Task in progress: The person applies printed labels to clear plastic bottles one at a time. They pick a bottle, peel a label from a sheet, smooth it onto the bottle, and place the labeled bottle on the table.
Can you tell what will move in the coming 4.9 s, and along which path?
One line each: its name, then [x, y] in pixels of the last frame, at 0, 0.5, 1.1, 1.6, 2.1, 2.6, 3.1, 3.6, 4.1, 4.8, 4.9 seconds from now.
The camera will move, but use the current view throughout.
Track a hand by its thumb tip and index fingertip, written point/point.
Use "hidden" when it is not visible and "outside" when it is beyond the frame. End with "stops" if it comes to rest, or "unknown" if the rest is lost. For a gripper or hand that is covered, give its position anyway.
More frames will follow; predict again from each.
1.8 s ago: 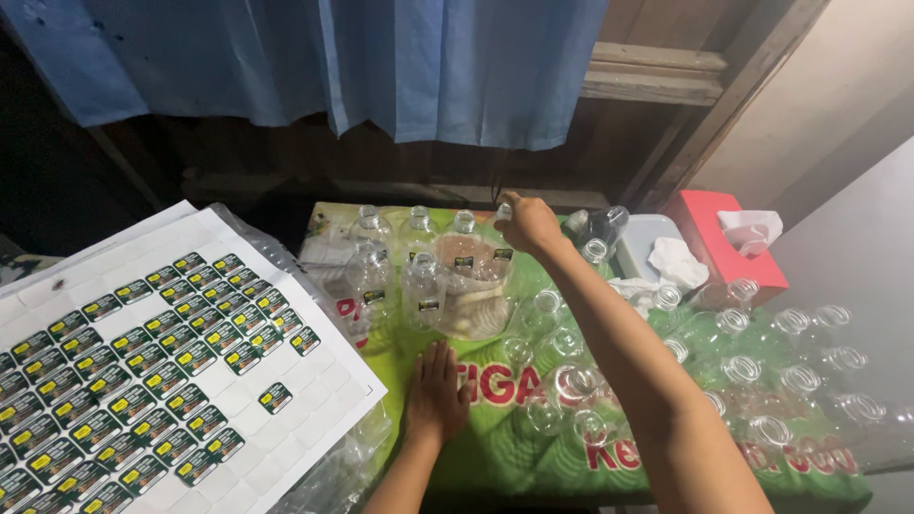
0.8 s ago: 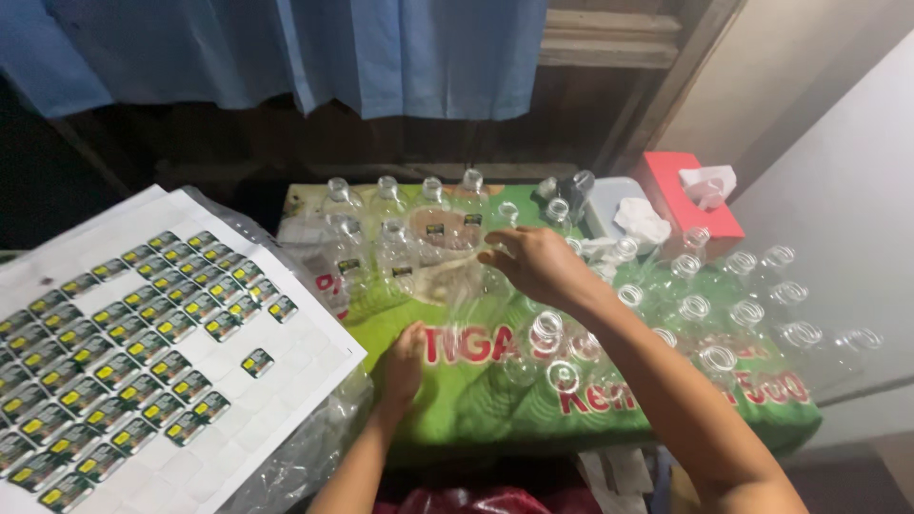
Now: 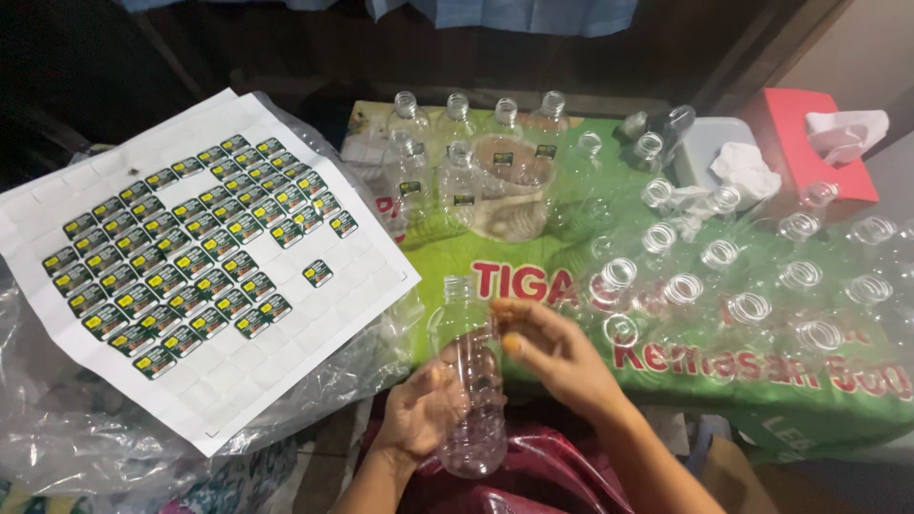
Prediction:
clear plastic bottle: [468, 380] [454, 371] [343, 392] [319, 367] [328, 364] [328, 361] [356, 365] [461, 386] [476, 391] stops
small green and yellow label: [317, 273] [317, 273] [317, 273] [317, 273] [317, 273] [325, 276] [413, 301] [506, 338] [510, 358] [505, 369] [505, 365]
left hand: [430, 363]/[484, 333] [454, 387]/[444, 333] [339, 382]/[327, 354] [312, 361]/[296, 334] [321, 356]/[304, 334] [339, 352]/[301, 333] [367, 358]/[337, 334] [458, 372]/[460, 347] [470, 373]/[476, 351] stops
right hand: [502, 341]/[490, 301] [455, 386]/[480, 319] [389, 334]/[386, 314] [339, 279]/[328, 261] [329, 284]/[318, 271] [333, 274]/[331, 268] [417, 302]/[420, 285] [513, 339]/[510, 324] [519, 360]/[517, 351] [517, 375]/[519, 374] [516, 372]/[519, 368]

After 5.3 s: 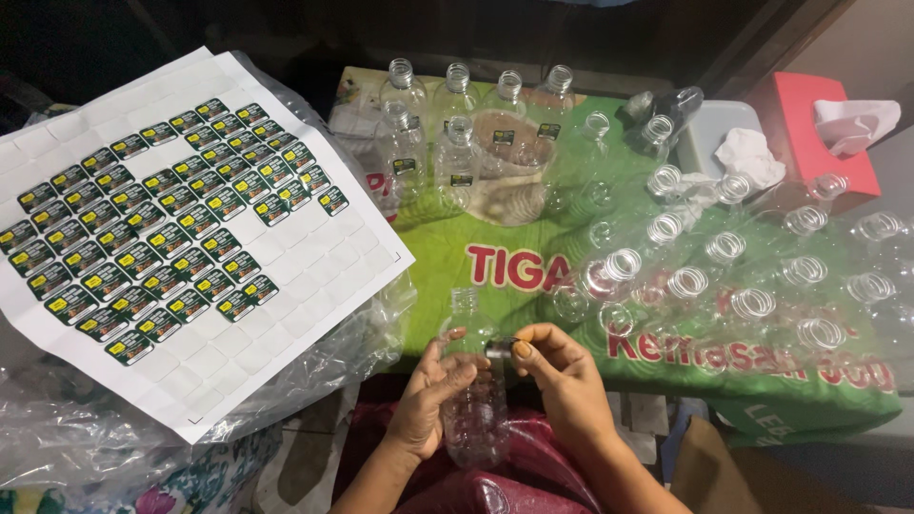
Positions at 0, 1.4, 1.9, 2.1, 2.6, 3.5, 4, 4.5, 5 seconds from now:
small green and yellow label: [500, 348] [481, 373] stops
right hand: [518, 348]/[516, 341] [500, 371]/[508, 356] [498, 369]/[507, 357] [499, 368]/[507, 356] [498, 367]/[508, 356] [496, 366]/[506, 355] [497, 365]/[506, 355] [497, 363]/[507, 355] [511, 351]/[517, 343]

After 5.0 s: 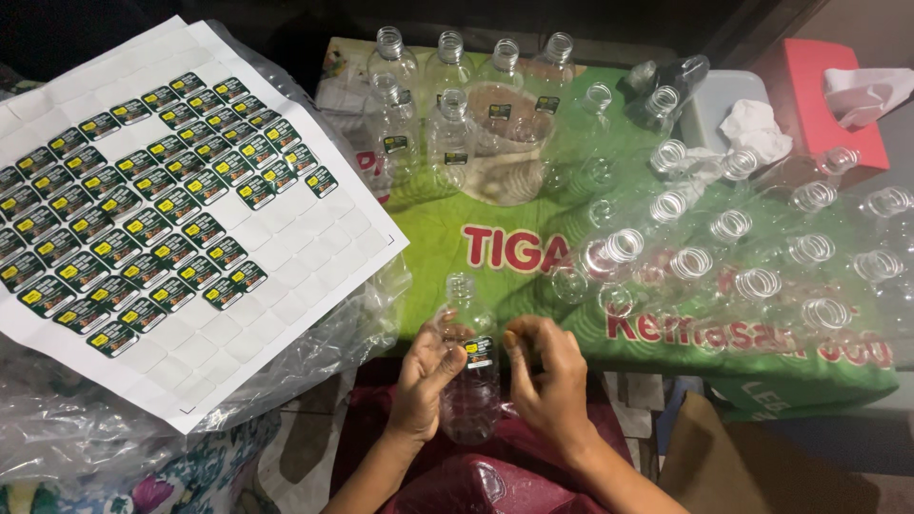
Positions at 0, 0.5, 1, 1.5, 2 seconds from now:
clear plastic bottle: [467, 363] [469, 364] [465, 361] [498, 241] [510, 141]
small green and yellow label: [477, 353] [475, 350] [462, 343] hidden hidden
left hand: [462, 351]/[457, 311] [458, 347]/[460, 312] [443, 341]/[453, 312] [478, 254]/[456, 180] [477, 248]/[464, 225]
right hand: [508, 336]/[515, 329] [493, 339]/[494, 316] [495, 342]/[487, 314] [522, 188]/[506, 167] [509, 116]/[514, 91]

